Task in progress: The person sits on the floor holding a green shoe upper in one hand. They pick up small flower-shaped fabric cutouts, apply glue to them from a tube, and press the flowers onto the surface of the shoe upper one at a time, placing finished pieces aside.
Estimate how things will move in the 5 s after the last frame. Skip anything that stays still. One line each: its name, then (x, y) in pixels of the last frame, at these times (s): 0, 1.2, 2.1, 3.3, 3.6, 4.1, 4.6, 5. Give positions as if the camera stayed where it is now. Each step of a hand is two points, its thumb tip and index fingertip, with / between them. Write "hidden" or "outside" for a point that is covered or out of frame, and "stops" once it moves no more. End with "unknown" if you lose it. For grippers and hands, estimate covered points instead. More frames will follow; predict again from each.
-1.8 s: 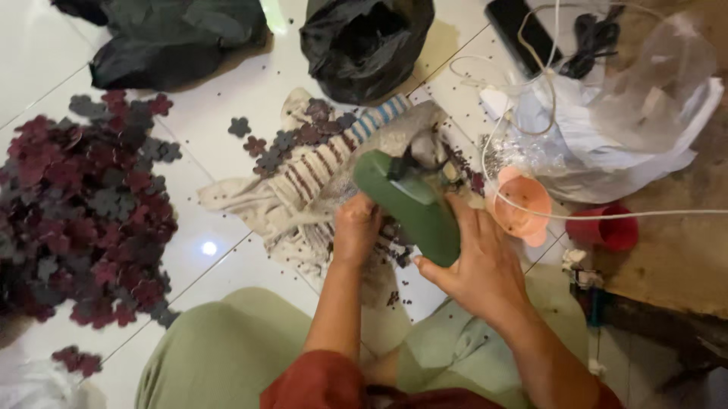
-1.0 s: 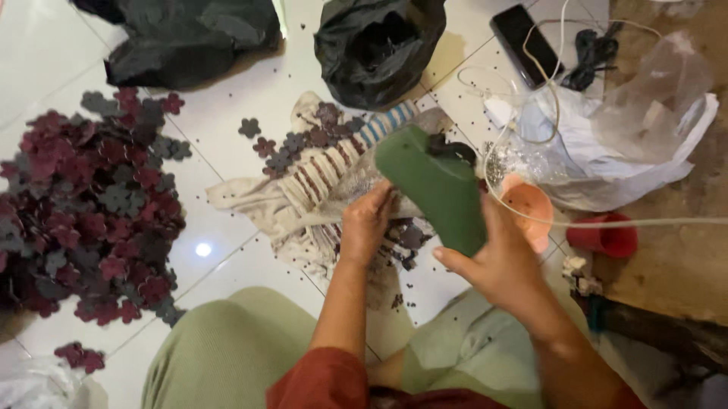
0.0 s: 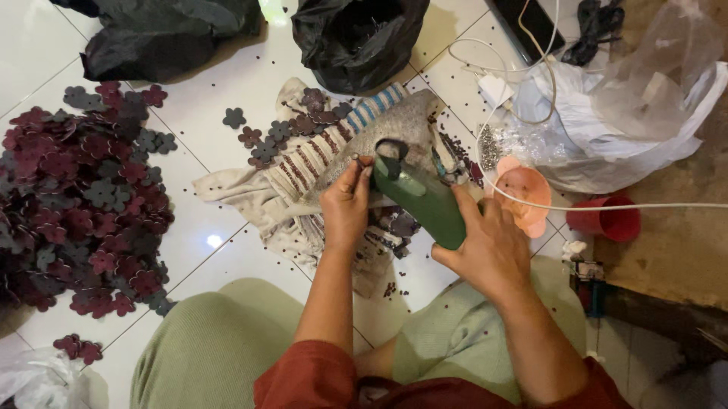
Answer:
green shoe last: (421, 202) outside (384, 297) (246, 181) (185, 203) stops
thin metal punch: (363, 165) (386, 355) (249, 242) (213, 175) (226, 202) (220, 219) (198, 204) (219, 211)
maroon flower cutout: hidden hidden hidden hidden hidden (219, 221) (226, 218) (233, 215)
maroon flower cutout: hidden hidden hidden (232, 168) (246, 196) (232, 217) (230, 196) (244, 214)
left hand: (366, 174)/(367, 165) (394, 368)/(384, 349) (265, 243)/(255, 240) (224, 170)/(229, 169) (234, 201)/(240, 201) (232, 228)/(234, 221) (203, 212)/(199, 206) (219, 216)/(217, 209)
right hand: (438, 254)/(459, 188) (465, 405)/(491, 338) (383, 293)/(413, 246) (282, 210)/(314, 170) (242, 212)/(242, 194) (231, 227)/(224, 212) (244, 204)/(238, 193) (282, 198)/(291, 177)

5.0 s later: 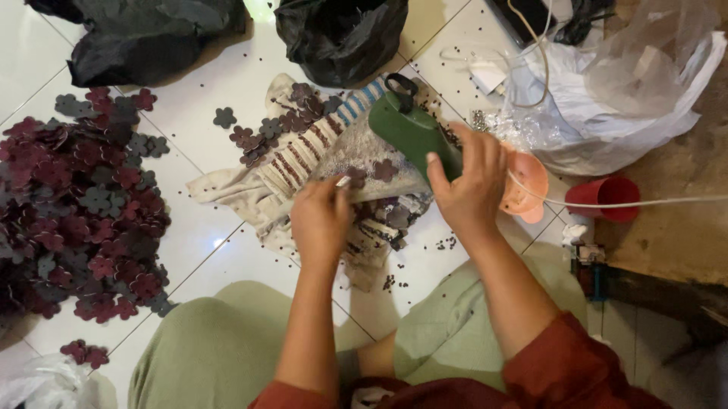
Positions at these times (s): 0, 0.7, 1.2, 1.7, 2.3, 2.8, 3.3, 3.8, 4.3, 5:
green shoe last: (414, 136) (448, 147) (460, 144) (439, 118) (420, 148) (580, 69) (478, 134) (478, 148) (502, 187) (550, 150)
thin metal punch: (342, 182) (351, 175) (378, 175) (384, 143) (403, 145) (419, 146) (422, 149) hidden hidden (458, 163)
left hand: (344, 187)/(339, 179) (365, 177)/(359, 172) (390, 175)/(391, 169) (387, 151)/(388, 140) (391, 158)/(389, 152) (422, 154)/(423, 143) (425, 157)/(425, 142) (428, 156)/(427, 145) (402, 150)/(399, 141) (471, 168)/(469, 163)
right hand: (434, 156)/(455, 125) (453, 195)/(489, 141) (464, 197)/(502, 139) (449, 176)/(475, 116) (444, 206)/(466, 134) (515, 196)/(548, 131) (499, 210)/(539, 127) (491, 216)/(528, 150) (520, 247)/(537, 174) (548, 223)/(567, 167)

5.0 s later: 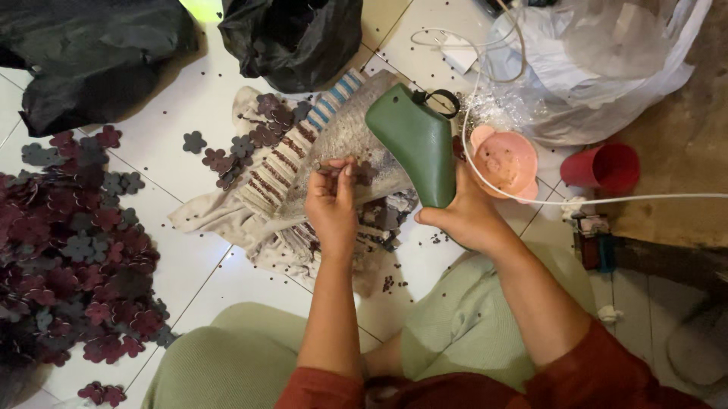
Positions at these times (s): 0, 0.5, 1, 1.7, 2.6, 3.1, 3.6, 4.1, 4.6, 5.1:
green shoe last: (416, 142) (412, 145) (405, 155) (379, 190) (430, 202) (404, 234) (421, 188) (414, 192) stops
thin metal punch: (333, 167) (337, 172) (359, 172) hidden (351, 190) (334, 194) (307, 201) (310, 201) (318, 203) (319, 208)
left hand: (347, 170)/(344, 166) (349, 174)/(351, 170) (358, 179)/(358, 170) (355, 199)/(352, 185) (350, 206)/(347, 188) (340, 201)/(336, 192) (316, 211)/(306, 202) (318, 204)/(320, 195) (333, 201)/(330, 196) (329, 204)/(330, 200)
right hand: (420, 217)/(440, 156) (418, 220)/(439, 158) (419, 232)/(448, 158) (402, 276)/(430, 184) (378, 285)/(399, 212) (429, 299)/(444, 220) (428, 269)/(460, 197) (424, 268)/(460, 190) (424, 270)/(456, 194) (423, 272)/(454, 197)

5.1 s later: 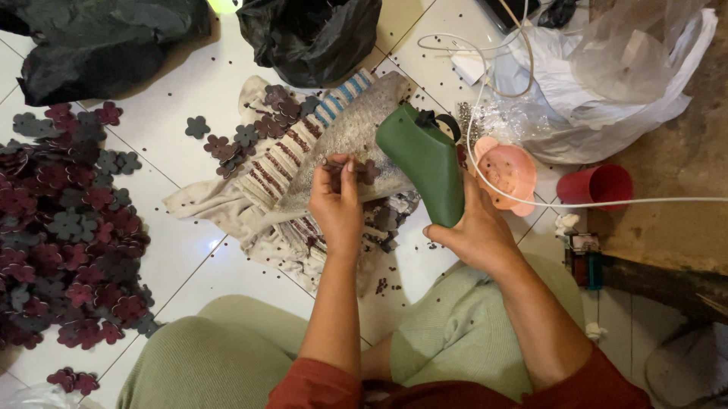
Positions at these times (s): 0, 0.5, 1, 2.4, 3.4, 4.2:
green shoe last: (423, 159) (421, 160) (543, 195) (415, 191) (415, 163) (413, 149)
thin metal punch: (339, 167) (361, 160) (372, 163) hidden (314, 181) (246, 118)
maroon flower cutout: (366, 172) (366, 172) (366, 172) (366, 172) (328, 178) hidden
left hand: (349, 164)/(349, 161) (366, 167)/(364, 160) (365, 179)/(365, 161) (314, 170)/(317, 160) (325, 187)/(315, 174) (254, 127)/(242, 110)
right hand: (430, 233)/(463, 168) (428, 234)/(461, 166) (430, 243)/(479, 175) (430, 262)/(452, 187) (421, 234)/(451, 164) (418, 218)/(445, 145)

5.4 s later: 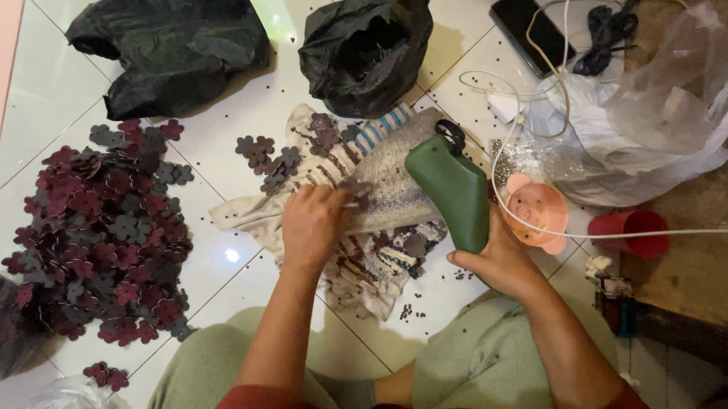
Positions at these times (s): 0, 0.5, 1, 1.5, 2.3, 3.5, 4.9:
green shoe last: (450, 190) (459, 187) (461, 188) (454, 189) (483, 192) (456, 180) (464, 170)
thin metal punch: (347, 204) (342, 200) (338, 195) (435, 205) (590, 222) (580, 203) (502, 206)
maroon flower cutout: (357, 190) (392, 208) (407, 206) stops
left hand: (346, 211)/(345, 196) (382, 217)/(372, 196) (357, 196)/(346, 197) (480, 266)/(499, 249) (594, 229)/(596, 220) (586, 198)/(579, 192) (507, 202)/(510, 193)
right hand: (453, 260)/(481, 197) (461, 257)/(486, 196) (463, 257)/(487, 198) (463, 263)/(495, 204) (495, 254)/(520, 202) (484, 250)/(499, 229) (473, 245)/(498, 194)

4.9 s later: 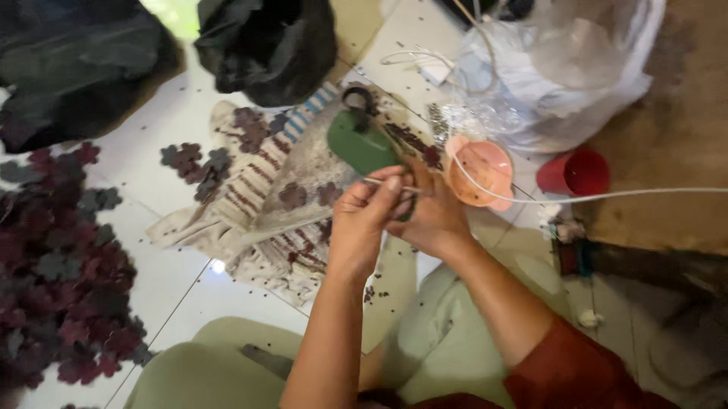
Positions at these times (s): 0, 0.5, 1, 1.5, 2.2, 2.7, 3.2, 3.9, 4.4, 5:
green shoe last: (366, 150) (389, 163) (395, 161) (376, 153) (366, 157) (361, 153) (361, 153) (360, 159) (385, 106) (303, 111)
thin metal punch: (392, 185) (495, 177) hidden hidden (247, 199) (249, 197) (253, 195) (263, 186) (261, 187) hidden
left hand: (393, 181)/(400, 170) (501, 184)/(505, 174) (499, 166)/(499, 163) (465, 184)/(454, 181) (247, 197)/(243, 185) (256, 193)/(258, 193) (259, 193)/(258, 187) (272, 190)/(264, 177) (262, 201)/(258, 184) (254, 197)/(249, 186)
right hand: (390, 227)/(406, 169) (405, 215)/(425, 158) (409, 220)/(427, 160) (400, 221)/(417, 160) (379, 221)/(401, 155) (374, 216)/(393, 146) (372, 216)/(392, 144) (378, 224)/(397, 157) (308, 265)/(308, 189) (295, 254)/(321, 182)

